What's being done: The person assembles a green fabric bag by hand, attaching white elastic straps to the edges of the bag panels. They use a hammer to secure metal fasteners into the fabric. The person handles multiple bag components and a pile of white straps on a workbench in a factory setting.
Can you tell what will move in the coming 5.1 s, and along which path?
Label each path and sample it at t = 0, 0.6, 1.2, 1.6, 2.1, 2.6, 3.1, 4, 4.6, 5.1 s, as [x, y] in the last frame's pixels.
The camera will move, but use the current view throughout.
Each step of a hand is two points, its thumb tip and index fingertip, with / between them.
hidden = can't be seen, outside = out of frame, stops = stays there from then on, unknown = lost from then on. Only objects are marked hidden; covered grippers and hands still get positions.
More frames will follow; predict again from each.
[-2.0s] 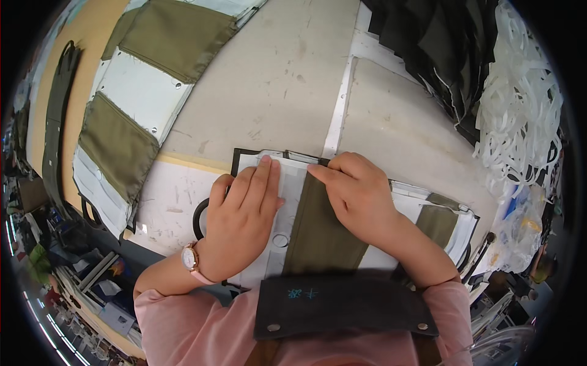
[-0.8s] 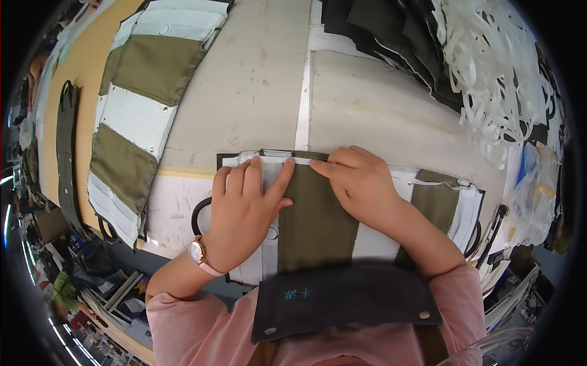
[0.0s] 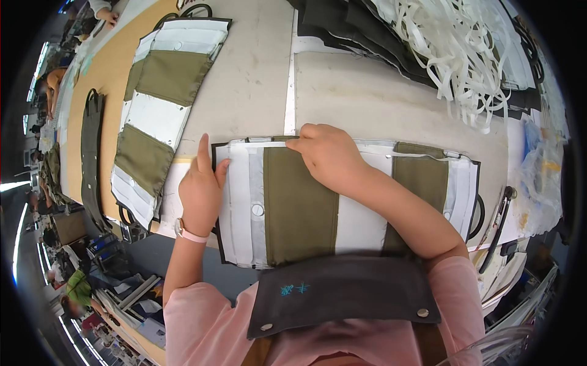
olive and white bag panel: [353, 206] [351, 198] [353, 199] [354, 201] [357, 199] [357, 201] [358, 199] [362, 197] [355, 197] [361, 195]
left hand: [225, 162]/[206, 136] [276, 188]/[272, 151] [274, 185]/[274, 149] [278, 187]/[281, 151] [304, 196]/[286, 146] [301, 196]/[295, 147] [328, 200]/[333, 147] [329, 199]/[336, 151] [370, 196]/[386, 149] [357, 183]/[361, 147]
right hand: [306, 150]/[291, 147] [339, 163]/[323, 152] [343, 162]/[323, 151] [341, 165]/[322, 150] [370, 167]/[353, 156] [368, 162]/[351, 149] [374, 165]/[362, 149] [395, 152]/[405, 156] [393, 154]/[401, 155] [391, 153]/[399, 154]

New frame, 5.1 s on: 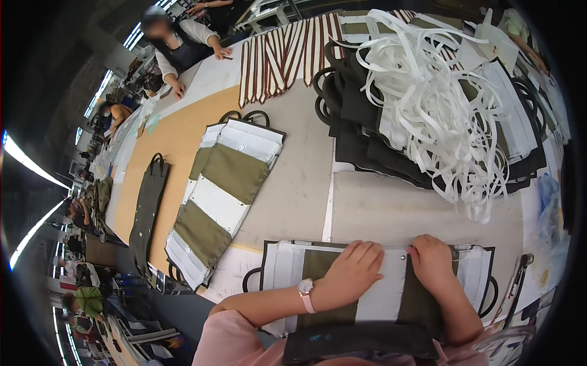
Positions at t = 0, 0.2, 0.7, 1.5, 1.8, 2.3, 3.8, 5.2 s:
left hand: [378, 279]/[383, 249] [391, 278]/[398, 255] [389, 278]/[398, 253] [388, 281]/[400, 255] [389, 275]/[408, 254] [400, 273]/[414, 253] [423, 267]/[444, 251] [426, 263]/[451, 253]
right hand: [410, 251]/[417, 251] [407, 252]/[416, 251] [439, 249]/[446, 250] [438, 256]/[444, 257] [433, 254]/[442, 256] [432, 253]/[441, 255] [463, 253]/[471, 254] [460, 271]/[465, 255]

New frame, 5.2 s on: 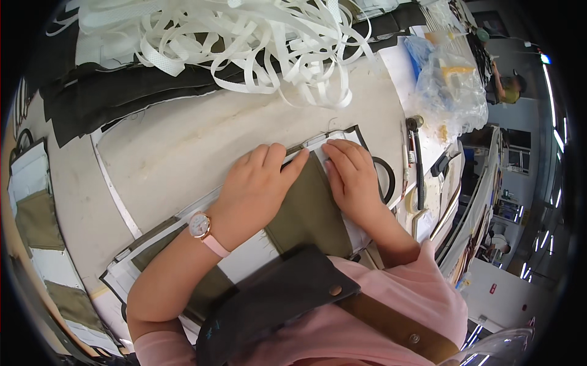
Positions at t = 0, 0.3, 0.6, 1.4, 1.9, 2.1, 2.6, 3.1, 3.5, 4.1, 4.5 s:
olive and white bag panel: [246, 236] [239, 239] [248, 237] [187, 279] [183, 284] [182, 283] [182, 281] [181, 286] [179, 288] [187, 283] [188, 283]
thin white strap: [218, 195] [213, 200] [222, 195] [161, 240] [156, 249] [154, 249] [156, 246] [154, 249] [151, 253] [158, 245] [160, 245]
left hand: [276, 179]/[304, 152] [282, 181]/[304, 152] [203, 263]/[196, 232] [146, 285]/[129, 266] [146, 284]/[126, 271] [146, 283]/[126, 271] [134, 284]/[122, 275] [124, 281]/[116, 269] [134, 285]/[119, 272] [139, 286]/[124, 266] [137, 286]/[124, 266]
right hand: [329, 165]/[327, 145] [316, 168]/[310, 145] [332, 144]/[327, 136] [140, 247]/[132, 248] [134, 251]/[123, 255] [133, 254]/[117, 257] [135, 257]/[119, 259] [141, 266]/[123, 263] [134, 258]/[115, 256] [141, 253]/[126, 251] [139, 251]/[125, 247]

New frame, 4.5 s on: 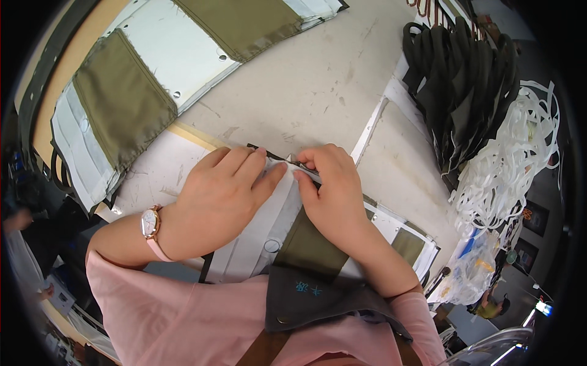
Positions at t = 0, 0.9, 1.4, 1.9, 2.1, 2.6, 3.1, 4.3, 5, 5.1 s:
left hand: [257, 192]/[280, 167] [253, 186]/[268, 158] [263, 198]/[276, 159] [272, 205]/[298, 171] [272, 204]/[296, 172] [272, 196]/[290, 166] [276, 202]/[309, 177] [295, 213]/[320, 186] [307, 215]/[332, 185] [305, 220]/[331, 193]
right hand: [299, 175]/[299, 159] [301, 190]/[290, 168] [294, 190]/[291, 168] [305, 168]/[309, 166] [305, 180]/[304, 171] [307, 189]/[307, 175] [318, 178]/[318, 175] [334, 191]/[335, 185] [337, 197]/[337, 192] [350, 200]/[352, 195]

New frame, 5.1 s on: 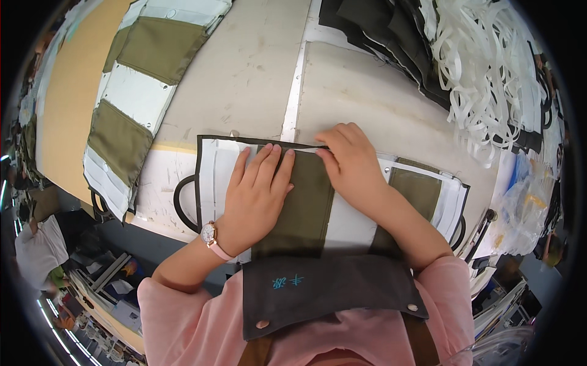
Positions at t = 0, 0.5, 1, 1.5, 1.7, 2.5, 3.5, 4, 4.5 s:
olive and white bag panel: [351, 213] [351, 212] [352, 213] [352, 215] [349, 214] [332, 202] [337, 206] stops
thin white strap: [360, 157] [360, 159] [363, 157] [365, 158] [366, 155] [349, 139] [428, 174] [421, 173] [430, 175]
left hand: [284, 185]/[292, 151] [292, 184]/[302, 151] [298, 182]/[307, 151] [300, 178]/[313, 150] [300, 154]/[305, 141] [316, 142]/[331, 123] [332, 174]/[338, 143] [329, 174]/[333, 142] [354, 176]/[374, 150]
right hand: [321, 153]/[320, 148] [331, 173]/[327, 166] [335, 156]/[331, 147] [338, 171]/[333, 157] [332, 165]/[324, 151] [349, 136]/[346, 134] [382, 160]/[377, 155] [368, 176]/[364, 158] [381, 173]/[379, 163]

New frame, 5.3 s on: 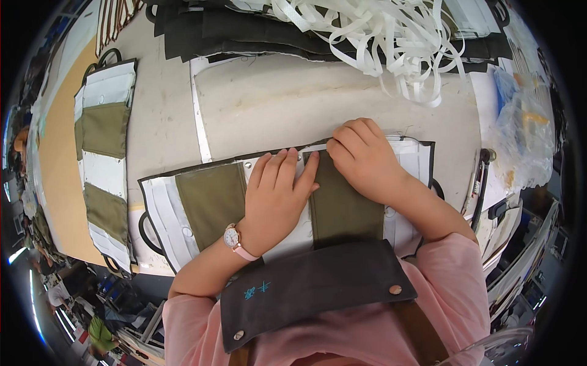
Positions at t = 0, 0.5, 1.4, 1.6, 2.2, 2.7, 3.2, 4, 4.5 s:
olive and white bag panel: [283, 212] [281, 212] [281, 208] [281, 206] [283, 200] [283, 208] stops
thin white strap: [316, 148] [316, 149] [317, 146] [314, 149] hidden hidden hidden [330, 148] [325, 147]
left hand: [309, 183]/[316, 156] [312, 186]/[317, 158] [309, 184]/[318, 152] [308, 185]/[316, 154] [307, 177]/[308, 146] [306, 181]/[315, 158] [309, 180]/[313, 164] [308, 185]/[320, 155] [324, 197]/[324, 156]
right hand: [338, 160]/[334, 147] [337, 162]/[334, 146] [335, 146]/[332, 138] [331, 150]/[327, 141] [331, 169]/[331, 159] [332, 166]/[327, 154] [327, 162]/[313, 148] [350, 154]/[342, 139] [344, 162]/[340, 147]

